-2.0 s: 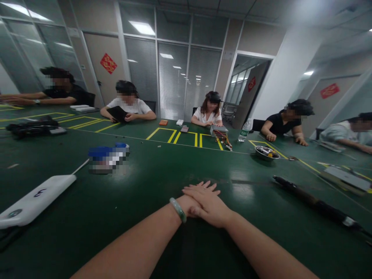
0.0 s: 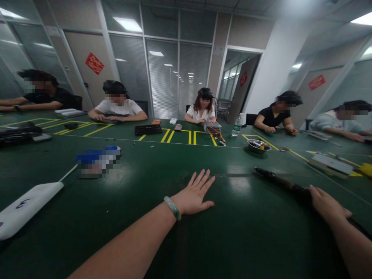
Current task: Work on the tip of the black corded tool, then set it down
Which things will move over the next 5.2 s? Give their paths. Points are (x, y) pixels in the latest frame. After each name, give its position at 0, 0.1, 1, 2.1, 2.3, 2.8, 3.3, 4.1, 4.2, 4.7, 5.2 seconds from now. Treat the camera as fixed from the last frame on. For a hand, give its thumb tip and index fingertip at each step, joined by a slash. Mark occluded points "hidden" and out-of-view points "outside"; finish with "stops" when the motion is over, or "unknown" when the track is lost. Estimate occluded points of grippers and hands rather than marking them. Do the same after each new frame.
black corded electric screwdriver: hidden (282, 185) (180, 178) (174, 181) stops
left hand: (214, 205)/(215, 178) (215, 205)/(217, 178) (208, 191)/(208, 168) (203, 187)/(207, 177) (201, 185)/(204, 180) (202, 186)/(202, 184) (204, 185)/(204, 182) (202, 185)/(202, 184) (202, 185)/(202, 184) (203, 185)/(203, 183) (196, 181)/(201, 178)

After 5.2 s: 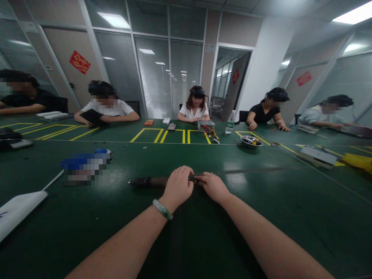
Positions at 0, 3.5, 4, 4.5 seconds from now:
black corded electric screwdriver: (163, 182) (293, 185) (293, 185) (276, 182)
right hand: (199, 182)/(194, 177) (175, 200)/(167, 195) (212, 169)/(209, 163) unknown

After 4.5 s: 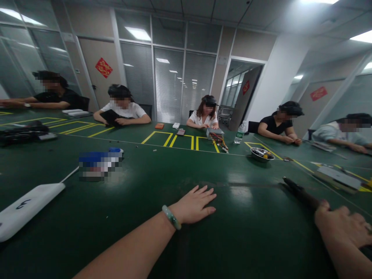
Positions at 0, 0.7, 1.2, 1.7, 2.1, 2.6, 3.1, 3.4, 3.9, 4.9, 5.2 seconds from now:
black corded electric screwdriver: (295, 202) (276, 197) (175, 187) (175, 188) (176, 188) (180, 186) (181, 188) stops

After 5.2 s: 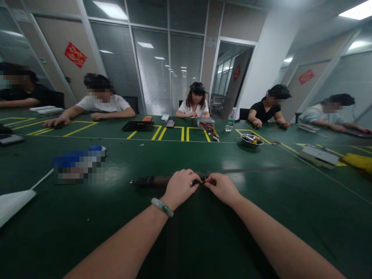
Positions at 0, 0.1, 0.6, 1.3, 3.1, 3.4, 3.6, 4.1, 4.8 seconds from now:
black corded electric screwdriver: (166, 181) (165, 181) (165, 183) (166, 182) (299, 187) (299, 187) (299, 187) (299, 187) (249, 184)
left hand: (199, 185)/(200, 182) (199, 185)/(199, 181) (198, 185)/(199, 181) (198, 190)/(209, 186) (201, 200)/(208, 184) unknown
right hand: (207, 185)/(207, 185) (206, 184)/(206, 184) (204, 181)/(203, 182) (206, 180)/(206, 179) (162, 209)/(159, 191) unknown

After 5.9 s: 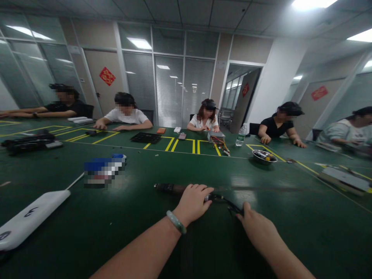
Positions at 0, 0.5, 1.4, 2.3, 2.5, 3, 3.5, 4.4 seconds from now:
black corded electric screwdriver: (184, 191) (185, 191) (187, 191) (194, 192) stops
left hand: (212, 202)/(214, 189) (214, 205)/(214, 196) (217, 203)/(215, 198) (215, 199)/(216, 198) (214, 200)/(217, 195) (216, 203)/(217, 200) stops
right hand: (236, 213)/(239, 212) (234, 188)/(236, 190) (231, 194)/(230, 197) (225, 197)/(223, 196) (225, 198)/(224, 198) (225, 201)/(225, 202) (225, 202)/(224, 203) (223, 202)/(221, 202)

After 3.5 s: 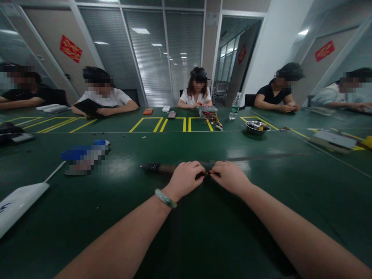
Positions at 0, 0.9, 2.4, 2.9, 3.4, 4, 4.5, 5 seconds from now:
black corded electric screwdriver: (173, 169) (173, 169) hidden (310, 162) (310, 162) (310, 162) (305, 160) (262, 159)
left hand: (204, 177)/(205, 174) (204, 176)/(204, 175) (205, 186)/(211, 177) (203, 183)/(205, 168) (199, 186)/(207, 171) (202, 183)/(206, 169) stops

